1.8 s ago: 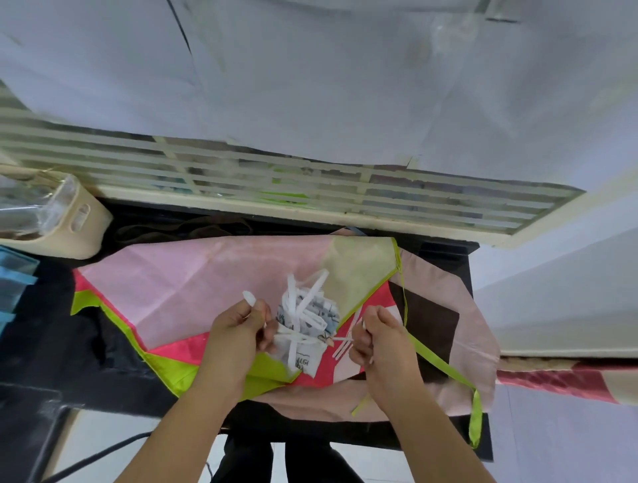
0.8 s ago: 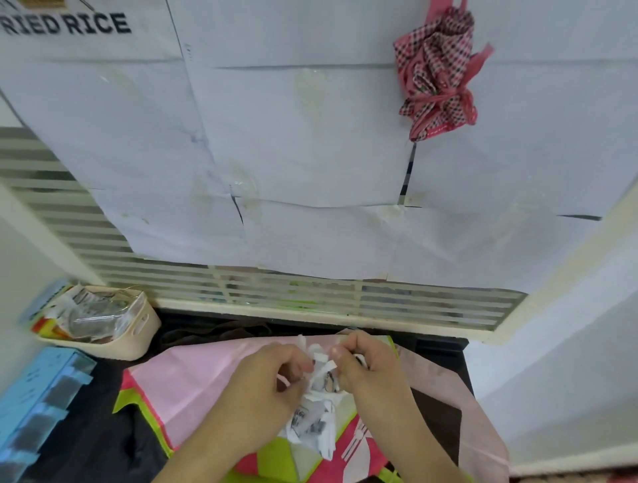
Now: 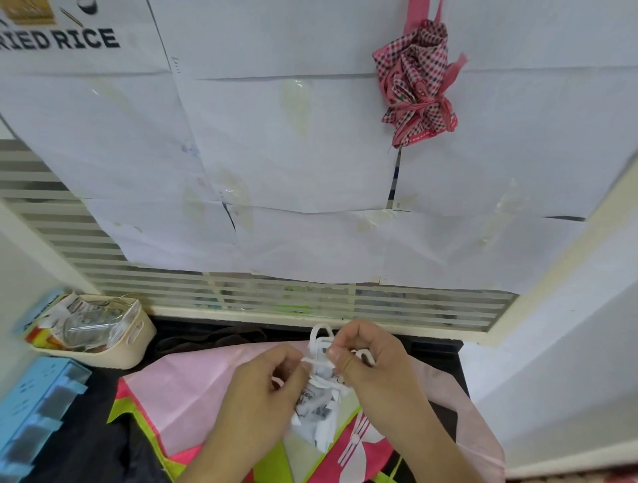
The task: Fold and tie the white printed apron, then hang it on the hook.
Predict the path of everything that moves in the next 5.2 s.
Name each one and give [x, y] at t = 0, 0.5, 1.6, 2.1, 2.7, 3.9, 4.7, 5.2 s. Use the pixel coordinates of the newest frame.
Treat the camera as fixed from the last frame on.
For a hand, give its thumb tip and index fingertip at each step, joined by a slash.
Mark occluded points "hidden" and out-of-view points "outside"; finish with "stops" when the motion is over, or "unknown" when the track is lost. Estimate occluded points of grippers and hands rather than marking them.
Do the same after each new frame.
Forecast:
white printed apron: [319, 393] [313, 389] [318, 381] [319, 415] [323, 439] [338, 411] [313, 421] [318, 426]
left hand: [307, 364]/[310, 372] [316, 349]/[314, 346] [299, 353]/[313, 358] [316, 371]/[321, 388] [326, 387]/[324, 392] [338, 381]/[344, 384] [326, 364]/[324, 378] [326, 376]/[321, 353]
right hand: [330, 351]/[334, 354] [311, 353]/[308, 358] [355, 349]/[341, 340] [347, 385]/[338, 376] [334, 392]/[321, 391] [347, 361]/[342, 344] [344, 367]/[332, 368] [324, 376]/[320, 348]

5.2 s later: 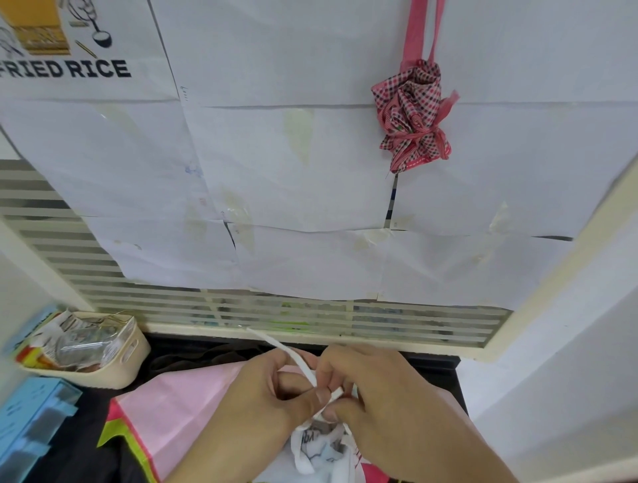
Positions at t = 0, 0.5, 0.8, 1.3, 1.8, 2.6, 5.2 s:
white printed apron: [321, 448] [326, 459] [333, 427] [335, 418] [327, 418] [332, 408] hidden
left hand: [329, 397]/[323, 373] [323, 434]/[324, 391] [329, 404]/[324, 372] [333, 404]/[326, 380] [322, 399]/[319, 386] [321, 380]/[329, 381] unknown
right hand: [327, 397]/[323, 369] [326, 421]/[313, 416] [351, 436]/[338, 414] [342, 412]/[330, 401] [339, 405]/[326, 397] [342, 372]/[337, 393] unknown

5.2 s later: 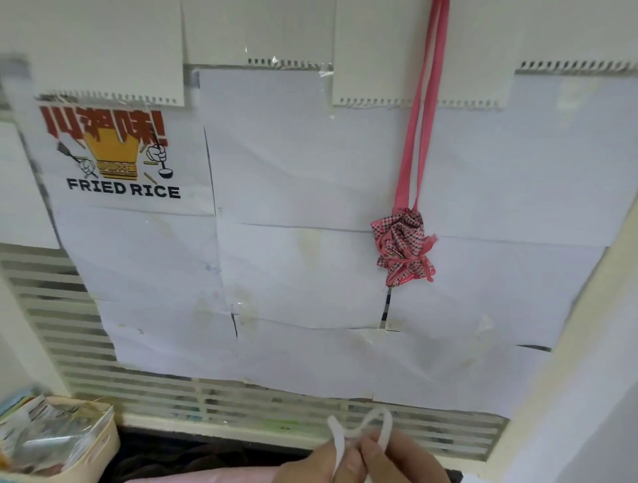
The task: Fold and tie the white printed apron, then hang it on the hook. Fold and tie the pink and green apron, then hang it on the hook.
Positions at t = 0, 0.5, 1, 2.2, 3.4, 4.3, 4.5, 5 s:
white printed apron: hidden hidden hidden [131, 203] hidden [146, 210] stops
pink and green apron: [219, 476] hidden hidden hidden outside [266, 418] outside outside

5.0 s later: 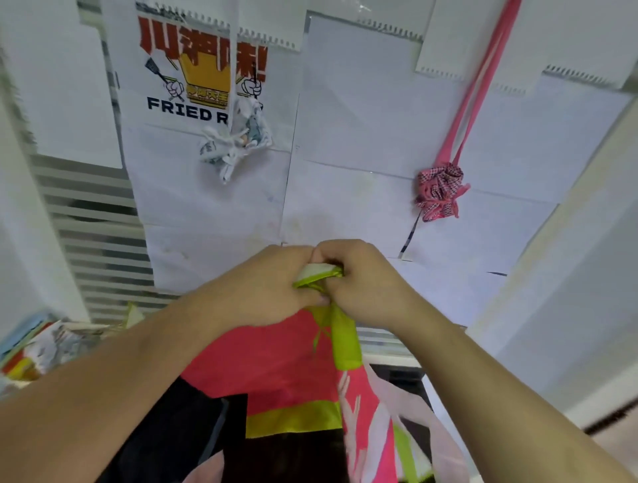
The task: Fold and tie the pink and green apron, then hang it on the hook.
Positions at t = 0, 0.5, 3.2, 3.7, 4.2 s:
pink and green apron: [294, 364] [239, 370] hidden [270, 330] [279, 337]
left hand: [330, 298]/[327, 279] [280, 258]/[254, 237] unknown
right hand: [324, 282]/[313, 282] [300, 320]/[296, 328] [383, 307]/[367, 274] [292, 335]/[283, 343] [385, 263]/[377, 263]

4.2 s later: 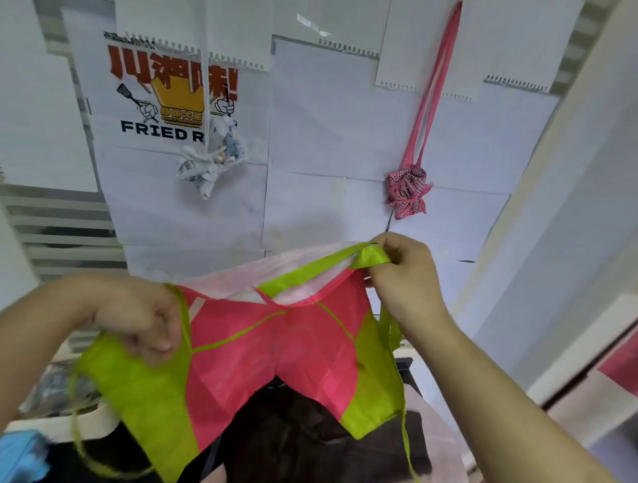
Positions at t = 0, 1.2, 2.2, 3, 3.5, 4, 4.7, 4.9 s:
pink and green apron: [274, 339] [282, 326] [279, 348] [265, 362] [293, 416] [315, 459] [320, 444] [322, 422]
left hand: [166, 343]/[162, 348] [193, 212]/[216, 200] [272, 246]/[276, 257] [233, 240]/[225, 259] unknown
right hand: [364, 261]/[358, 261] [410, 223]/[414, 239] [418, 311]/[410, 321] [358, 336]/[353, 341] unknown

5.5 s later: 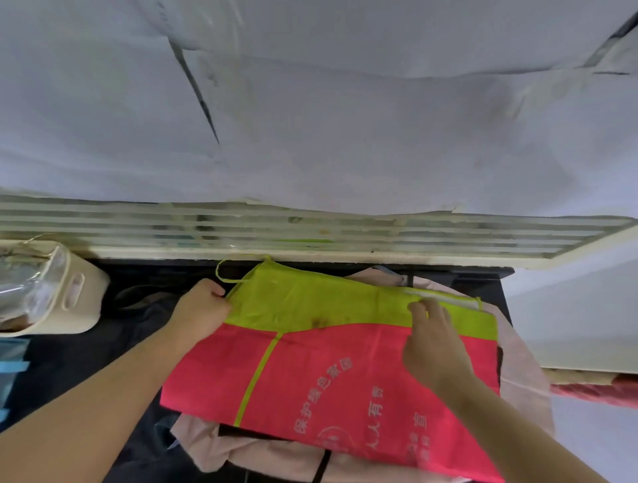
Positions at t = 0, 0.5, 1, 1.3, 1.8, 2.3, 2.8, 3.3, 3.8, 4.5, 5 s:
pink and green apron: [339, 368] [326, 365] [318, 363] [329, 367] [316, 368] [312, 369] [299, 365] [299, 367] [305, 366] [290, 366] [316, 368]
left hand: [228, 304]/[224, 297] [157, 364]/[169, 365] [145, 401]/[174, 402] [205, 360]/[226, 340] [128, 353]/[110, 360] [170, 352]/[187, 358] [71, 413]/[41, 441] [63, 377]/[13, 339] [109, 400]/[120, 394] [4, 420]/[10, 374] [230, 318]/[226, 334]
right hand: [422, 351]/[414, 320] [306, 399]/[301, 378] [304, 403]/[301, 385] [291, 392]/[300, 376] [289, 392]/[300, 380] [288, 398]/[300, 380] [288, 398]/[300, 382] [291, 398]/[301, 384] [292, 399]/[300, 385] [293, 400]/[298, 385] [292, 420]/[301, 390]

